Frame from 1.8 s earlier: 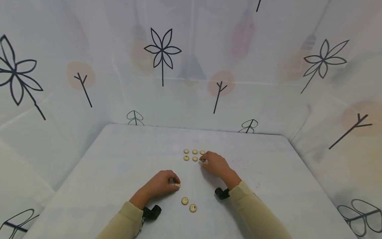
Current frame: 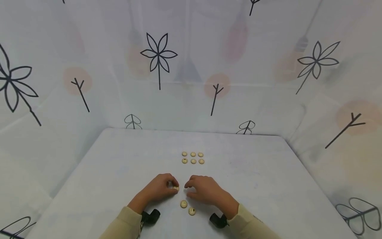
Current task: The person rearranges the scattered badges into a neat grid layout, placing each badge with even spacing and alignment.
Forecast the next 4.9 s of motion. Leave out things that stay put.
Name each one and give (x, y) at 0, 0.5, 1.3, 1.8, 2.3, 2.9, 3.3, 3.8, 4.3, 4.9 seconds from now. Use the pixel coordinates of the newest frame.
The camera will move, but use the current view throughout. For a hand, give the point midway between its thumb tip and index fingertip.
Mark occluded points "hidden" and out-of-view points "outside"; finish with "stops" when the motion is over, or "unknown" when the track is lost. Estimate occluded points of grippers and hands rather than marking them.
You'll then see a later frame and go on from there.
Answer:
round gold badge: (184, 204) (184, 204) (183, 203) (183, 203) (181, 200) (185, 194) (188, 188) (192, 183) (195, 179) (198, 175)
right hand: (191, 194) (188, 201) (186, 206) (186, 206) (186, 203) (189, 195) (192, 190) (196, 186) (199, 181) (202, 177)

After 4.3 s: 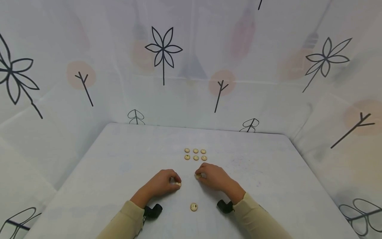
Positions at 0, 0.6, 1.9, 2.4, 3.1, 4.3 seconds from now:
round gold badge: (198, 176) (201, 172) (205, 166) stops
right hand: (202, 179) (205, 175) (209, 169) (209, 167) (209, 167) (207, 177)

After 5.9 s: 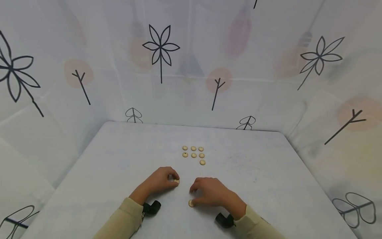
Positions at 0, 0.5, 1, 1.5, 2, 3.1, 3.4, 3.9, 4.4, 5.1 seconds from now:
round gold badge with dark mark: (192, 202) (191, 202) (192, 200) (192, 196) (192, 189) (193, 174) (193, 171) (194, 167) (195, 164) (194, 162)
right hand: (195, 200) (196, 205) (196, 204) (196, 199) (196, 191) (198, 175) (198, 172) (199, 168) (200, 165) (199, 163)

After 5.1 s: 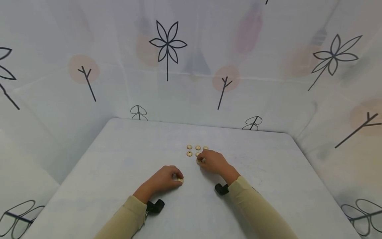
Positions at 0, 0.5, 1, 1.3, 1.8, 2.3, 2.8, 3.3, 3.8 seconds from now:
round gold badge: (180, 181) (180, 181) (181, 180) (183, 177) (185, 169) (186, 165) (188, 164) (190, 163) hidden
left hand: (188, 183) (187, 183) (188, 182) (190, 179) (193, 173) (194, 167) (195, 165) (196, 164) unknown

